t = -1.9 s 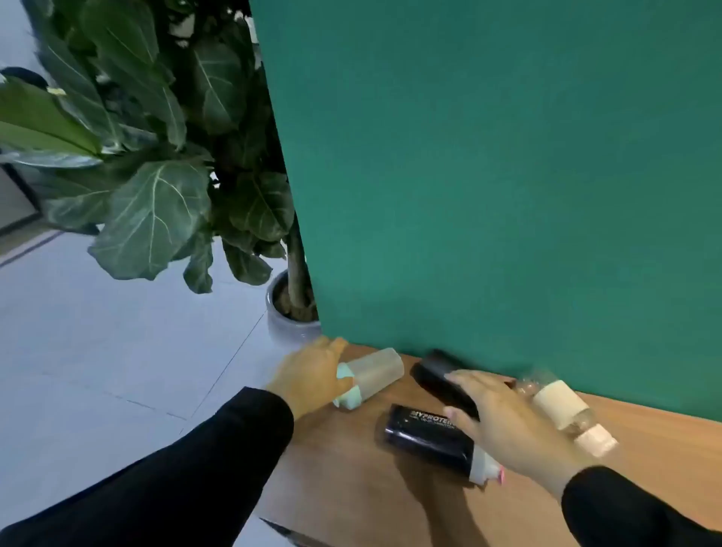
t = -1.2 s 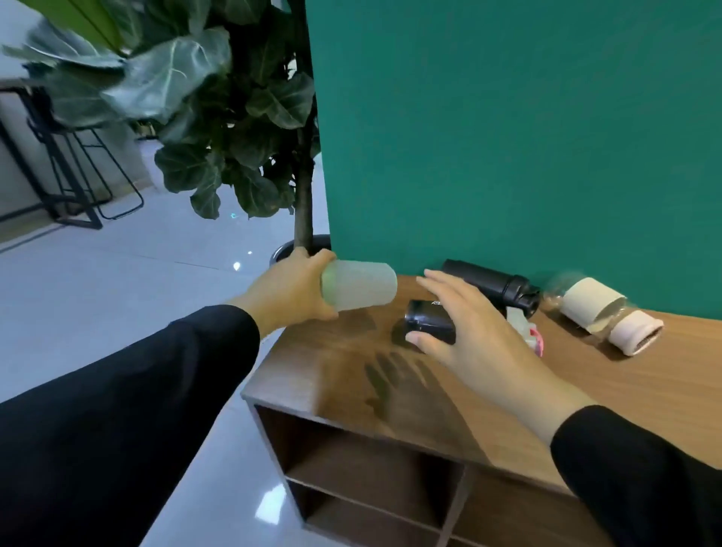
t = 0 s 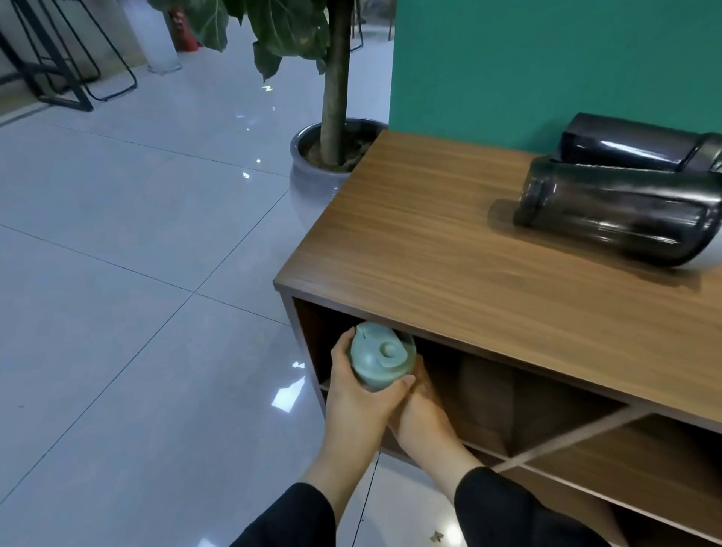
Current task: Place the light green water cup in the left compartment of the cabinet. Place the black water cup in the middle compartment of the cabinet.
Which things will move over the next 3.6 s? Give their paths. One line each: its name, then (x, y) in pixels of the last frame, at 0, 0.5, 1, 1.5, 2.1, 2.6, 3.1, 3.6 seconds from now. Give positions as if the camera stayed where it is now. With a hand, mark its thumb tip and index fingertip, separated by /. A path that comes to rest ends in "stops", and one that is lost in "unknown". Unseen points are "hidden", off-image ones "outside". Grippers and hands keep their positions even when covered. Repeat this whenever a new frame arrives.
dark shaker with grey and pink lid: (632, 214) (632, 214) (632, 214) (637, 213) (536, 507) (482, 489) (475, 397) (472, 384)
left hand: (414, 383)/(362, 328) (399, 380)/(358, 325) (410, 400)/(416, 416) (431, 431)/(440, 447) (409, 469)/(436, 465) (394, 474)/(410, 467) (381, 438)/(385, 434) (388, 437)/(391, 432)
right hand: (393, 403)/(382, 393) (381, 407)/(387, 381) (664, 265)/(696, 234) (655, 272)/(693, 176) outside/(611, 437) (448, 494)/(498, 449) (436, 418)/(490, 375) (438, 410)/(479, 367)

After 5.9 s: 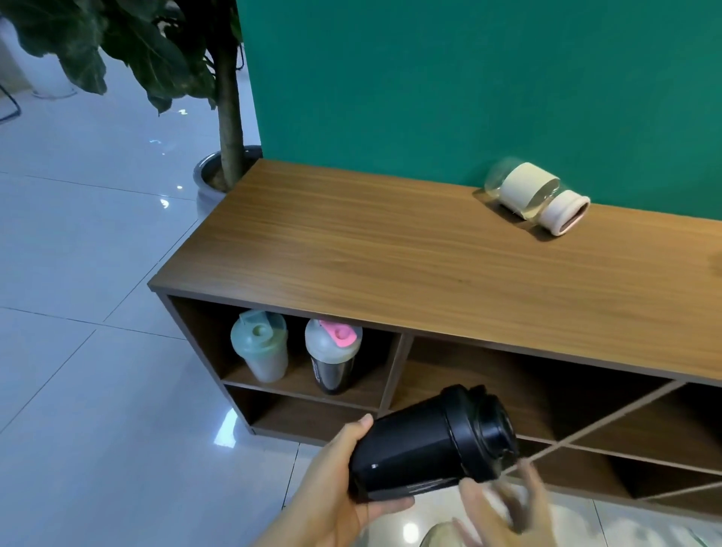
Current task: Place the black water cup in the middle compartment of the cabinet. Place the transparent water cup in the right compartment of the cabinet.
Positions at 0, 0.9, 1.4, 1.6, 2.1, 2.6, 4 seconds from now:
black shaker cup: (432, 444) (442, 369) (438, 375) stops
transparent cup with cream sleeve: (535, 195) (535, 195) (535, 195) (535, 195) (535, 195) (537, 194) (523, 392)
left hand: (382, 426)/(395, 440) (371, 408)/(376, 418) (366, 405)/(373, 415) (391, 413)/(398, 411) (381, 415)/(386, 424) (389, 410)/(397, 419) (457, 437)/(455, 447)
right hand: (431, 466)/(497, 438) (406, 377)/(453, 361) (410, 408)/(449, 407) (399, 420)/(391, 408) (547, 223)/(603, 192) (544, 209)/(583, 188) (518, 387)/(547, 358)

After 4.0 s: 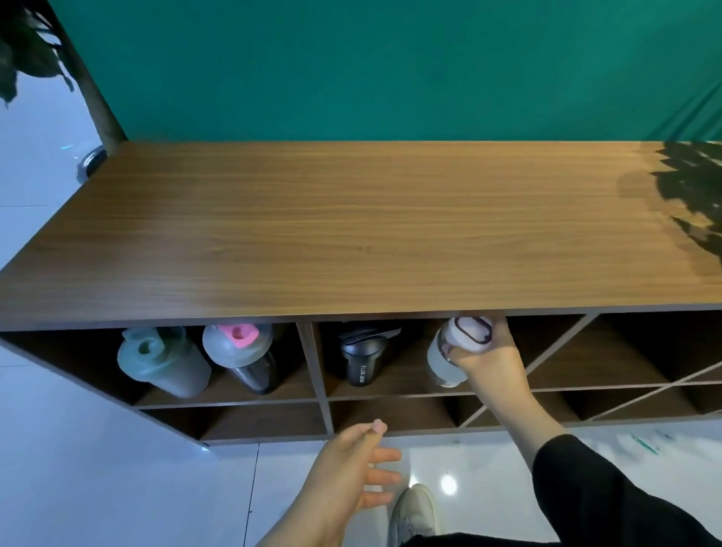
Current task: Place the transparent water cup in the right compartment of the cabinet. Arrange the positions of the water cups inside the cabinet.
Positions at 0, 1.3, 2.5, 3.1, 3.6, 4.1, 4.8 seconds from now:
black shaker cup: (364, 353) (364, 353) (366, 353) (372, 350) (377, 348) stops
left hand: (380, 420)/(384, 428) (464, 354)/(454, 322) (370, 398)/(338, 362) (371, 385)/(344, 348) (373, 380)/(349, 341) (226, 401)/(220, 378) (238, 385)/(220, 344)
right hand: (445, 349)/(471, 313) (504, 323)/(478, 332) (395, 342)/(393, 338) (389, 360)/(385, 339) (394, 362)/(396, 341) (282, 415)/(280, 380) (266, 380)/(293, 340)

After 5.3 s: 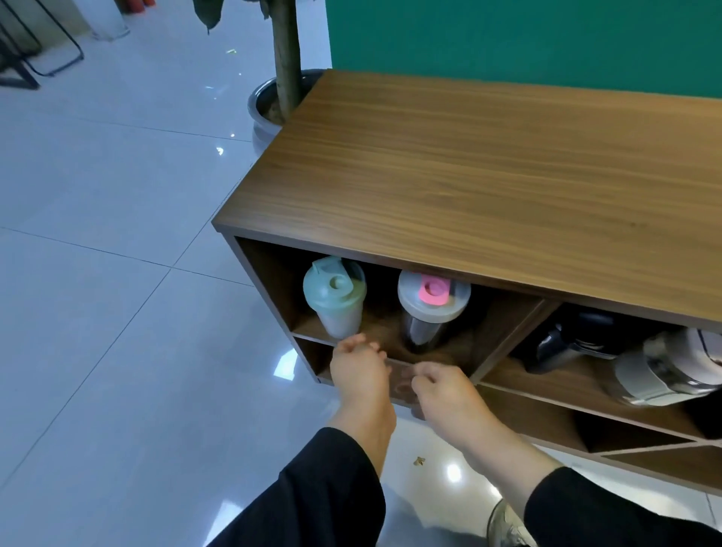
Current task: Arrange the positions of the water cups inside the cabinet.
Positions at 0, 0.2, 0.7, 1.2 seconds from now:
left hand: (364, 348)/(367, 331) (315, 321)/(302, 308) (284, 286)/(310, 285) (290, 292)/(320, 289)
right hand: (417, 378)/(402, 362) (375, 359)/(381, 318) (352, 340)/(367, 293) (348, 331)/(360, 288)

